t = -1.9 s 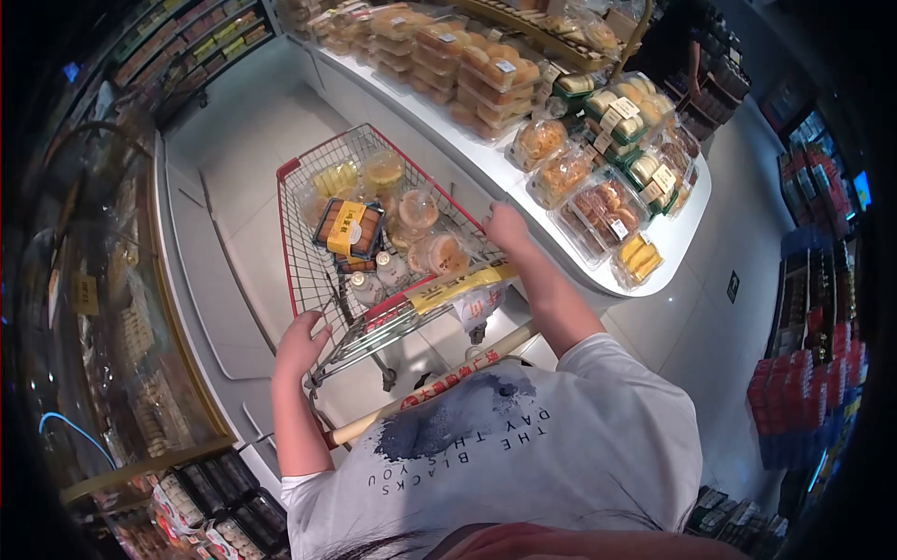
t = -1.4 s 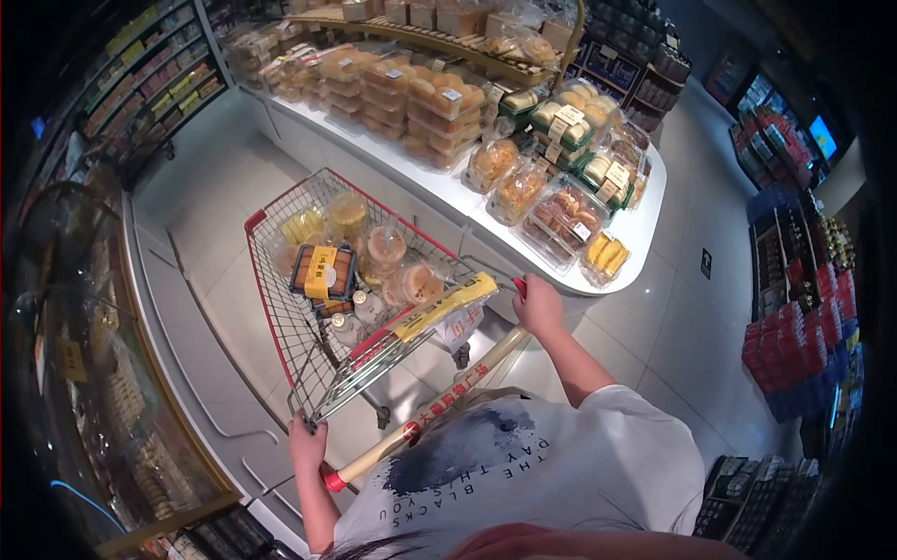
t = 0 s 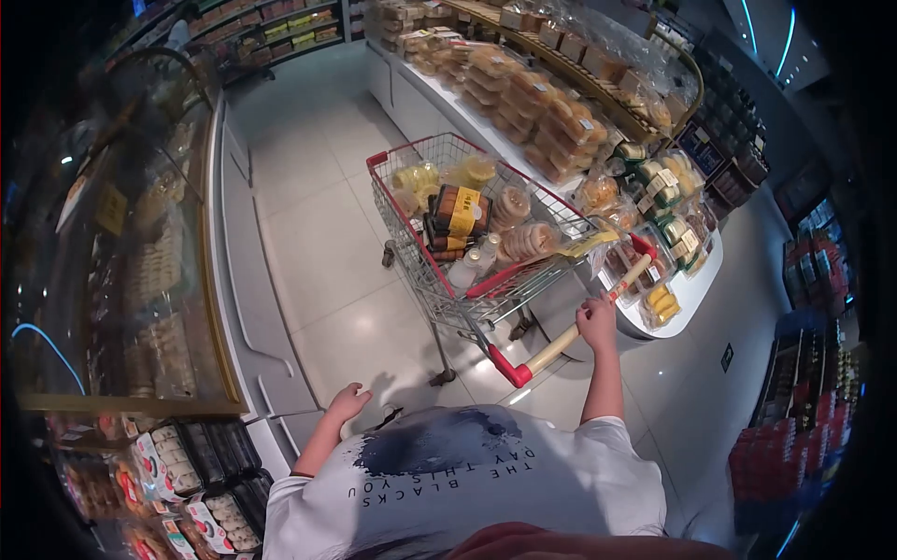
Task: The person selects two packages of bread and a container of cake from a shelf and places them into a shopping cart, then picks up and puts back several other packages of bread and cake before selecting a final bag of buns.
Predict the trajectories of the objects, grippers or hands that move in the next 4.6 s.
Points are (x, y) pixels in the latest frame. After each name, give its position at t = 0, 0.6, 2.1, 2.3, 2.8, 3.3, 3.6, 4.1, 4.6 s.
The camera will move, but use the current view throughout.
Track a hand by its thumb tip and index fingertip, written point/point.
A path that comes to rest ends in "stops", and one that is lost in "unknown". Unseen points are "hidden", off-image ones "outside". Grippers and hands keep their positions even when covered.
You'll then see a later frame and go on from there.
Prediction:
bag of stacked yellow buns: (474, 172) (474, 172) (426, 149) (415, 147) (365, 107) (348, 100) (316, 102) (331, 75) (358, 64)
left hand: (370, 392)/(358, 385) (329, 345)/(330, 342) (373, 102)/(394, 118) (369, 102)/(390, 116) (331, 87)/(333, 89) (282, 78)/(301, 85) (271, 82)/(294, 88) (306, 64)/(304, 53) (334, 41)/(342, 51)
right hand: (582, 312)/(585, 306) (508, 204)/(520, 196) (448, 102)/(448, 101) (433, 94)/(433, 96) (386, 88)/(384, 92) (345, 60)/(329, 66) (312, 62)/(301, 70) (337, 46)/(329, 55) (367, 37)/(357, 42)

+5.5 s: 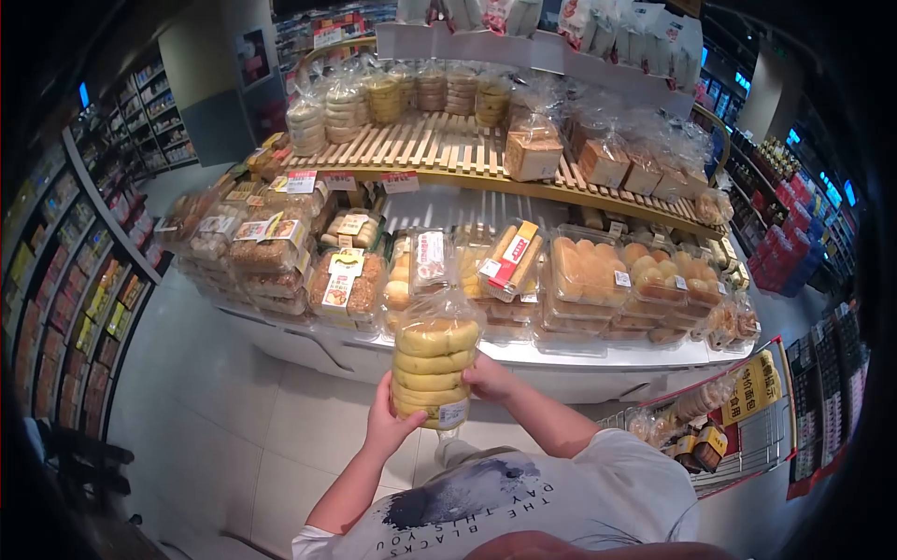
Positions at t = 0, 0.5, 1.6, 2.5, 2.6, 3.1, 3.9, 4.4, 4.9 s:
bag of stacked yellow buns: (433, 368) (399, 239) (367, 134) (375, 107) stops
left hand: (425, 410)/(397, 368) (390, 253)/(375, 243) (334, 150)/(328, 142) (352, 141)/(342, 124) (352, 141)/(342, 124) (350, 142)/(340, 124) (311, 127)/(284, 122) (306, 130)/(282, 122) (348, 119)/(321, 106)
right hand: (462, 373)/(433, 348) (413, 227)/(399, 233) (369, 128)/(372, 124) (366, 114)/(386, 96) (365, 112)/(386, 95) (371, 116)/(395, 101) (365, 149)/(378, 144) stops

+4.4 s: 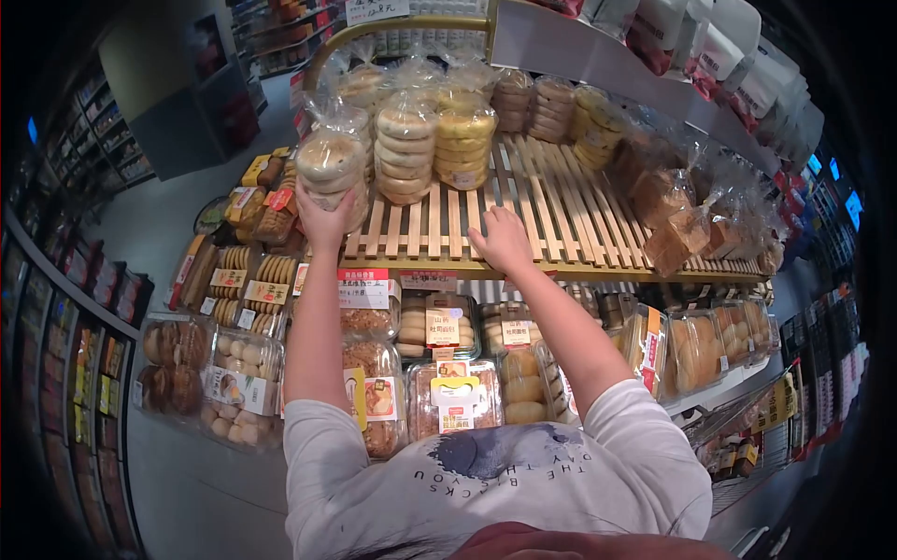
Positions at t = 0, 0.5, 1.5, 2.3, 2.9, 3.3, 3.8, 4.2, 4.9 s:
bag of stacked cream-colored buns: (404, 151) (405, 138) (441, 240) (436, 353) (414, 395) (415, 360) (425, 367) (452, 363) (433, 337)
left hand: (354, 192)/(299, 176) (438, 174)/(380, 146) (428, 254)/(447, 233) (394, 348)/(426, 327) (356, 422)/(412, 376) (385, 409)/(398, 347) (369, 394)/(410, 332) (396, 371)/(443, 327) (379, 344)/(428, 315)
right hand: (473, 229)/(489, 219) (475, 228)/(489, 220) (491, 243)/(499, 225) (490, 384)/(462, 367) (476, 477)/(435, 407) (446, 456)/(474, 364) (479, 470)/(494, 373) (490, 466)/(514, 370) (526, 367)/(527, 323)

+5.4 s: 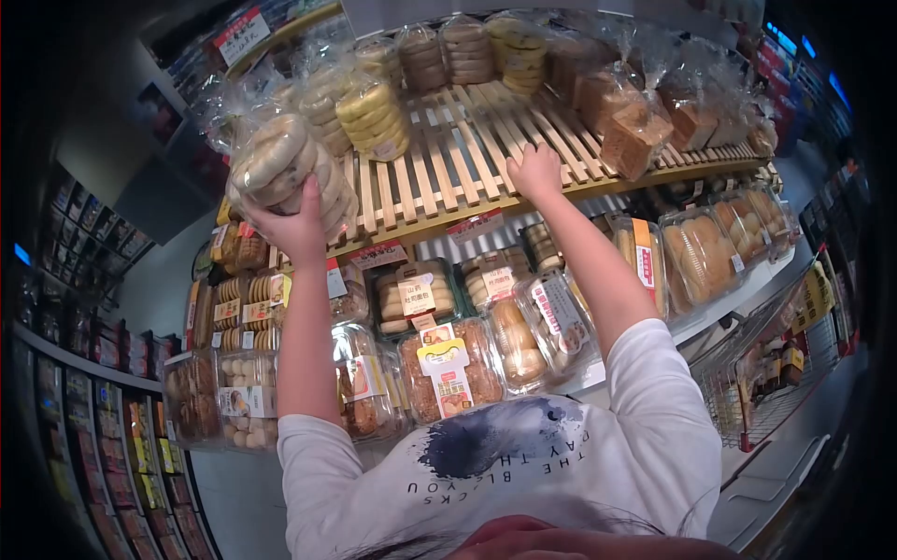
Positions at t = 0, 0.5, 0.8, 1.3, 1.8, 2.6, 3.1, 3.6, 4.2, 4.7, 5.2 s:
red-trimmed wire shopping cart: (768, 357) (768, 357) (768, 357) (768, 357) (768, 357) (768, 357) (773, 376) (778, 371) (764, 383) (741, 400) (710, 430)
bag of stacked cream-colored buns: (287, 171) (324, 144) (311, 148) stops
left hand: (312, 180)/(244, 187) (346, 137)/(291, 144) (333, 137)/(281, 152) (362, 172)/(320, 180) (398, 261)/(376, 228) (459, 339)/(434, 303) (499, 472)/(498, 456) (502, 492)/(495, 484) (526, 492)/(516, 486) (539, 487)/(530, 477) (661, 449)/(672, 437)
right hand: (513, 159)/(528, 152) (514, 157)/(528, 153) (515, 156)/(528, 153) (516, 158)/(529, 155) (667, 325)/(675, 317) (712, 450)/(717, 450) (739, 432)/(746, 427) (733, 434)/(742, 429) (696, 451)/(712, 442) (654, 484)/(666, 473) (635, 503)/(642, 497)

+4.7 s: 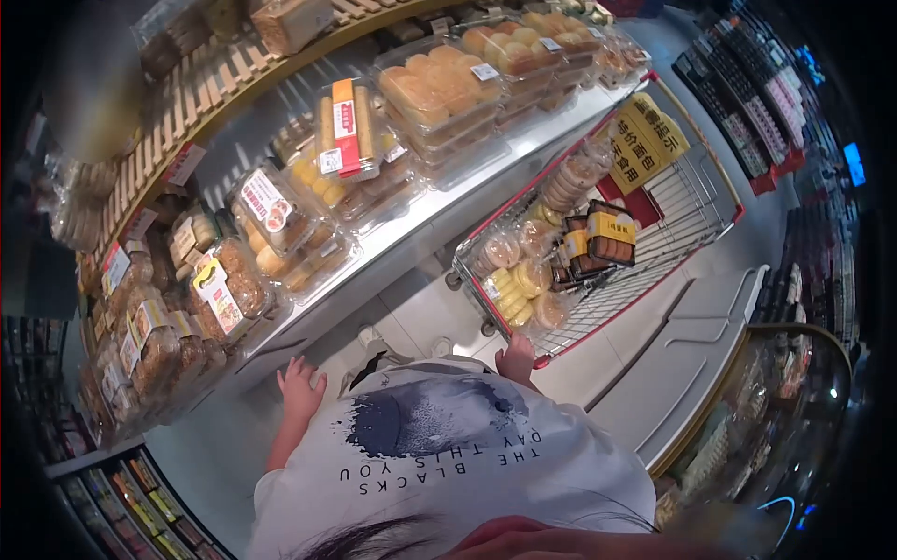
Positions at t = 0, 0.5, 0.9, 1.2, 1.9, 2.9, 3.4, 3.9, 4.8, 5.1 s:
red-trimmed wire shopping cart: (596, 231) (568, 272) (568, 279) (569, 280) (463, 128) stops
bag of stacked yellow buns: (114, 128) (114, 128) (114, 128) (114, 128) (114, 128) (106, 135) (114, 124) (170, 42) (215, 23) (215, 23)
bag of stacked pinkish buns: (498, 253) (498, 253) (479, 288) (485, 286) (395, 303) (196, 155) (234, 84) (251, 78) (289, 85) (323, 94)
left hand: (326, 379)/(317, 371) (469, 306)/(481, 289) (460, 290)/(463, 278) (460, 293)/(461, 284) (407, 325)/(393, 305) (113, 146)/(92, 163) (127, 117)/(96, 148) (182, 42)/(151, 50) (119, 91)/(97, 105) (123, 94)/(108, 98)
right hand: (502, 351)/(513, 335) (483, 378)/(490, 369) (476, 387)/(482, 378) (472, 387)/(481, 376) (426, 339)/(445, 255) (206, 135)/(208, 132) (251, 66)/(269, 72) (280, 71)/(296, 79) (313, 74)/(322, 81) (353, 90)/(349, 88)

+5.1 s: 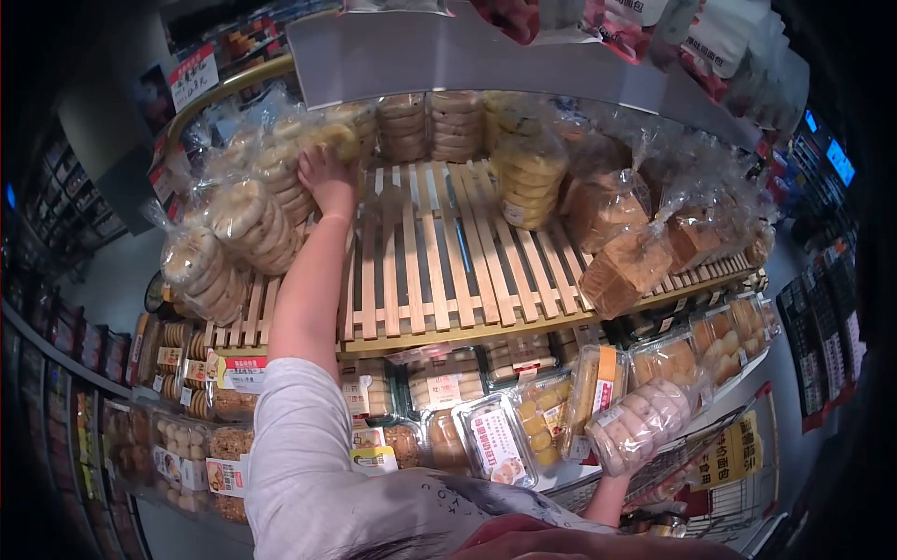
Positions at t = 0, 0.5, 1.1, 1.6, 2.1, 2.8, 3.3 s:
bag of stacked pinkish buns: (639, 426) (643, 443) (652, 466) (615, 444) (476, 303) (432, 147) (454, 152)
second bag of stacked yellow buns: (334, 160) (390, 179) (559, 219) (545, 226) (548, 215) stops
left hand: (355, 160)/(330, 146) (398, 157)/(382, 146) (577, 204)/(559, 195) (544, 244)/(514, 182) (335, 289)/(325, 266) (324, 307)/(314, 281) (324, 306)/(313, 281)
right hand: (655, 425)/(657, 429) (658, 451)/(657, 449) (665, 477)/(659, 459) (640, 464)/(628, 433) (514, 312)/(476, 292) (419, 155)/(451, 137) (432, 153)/(473, 131)

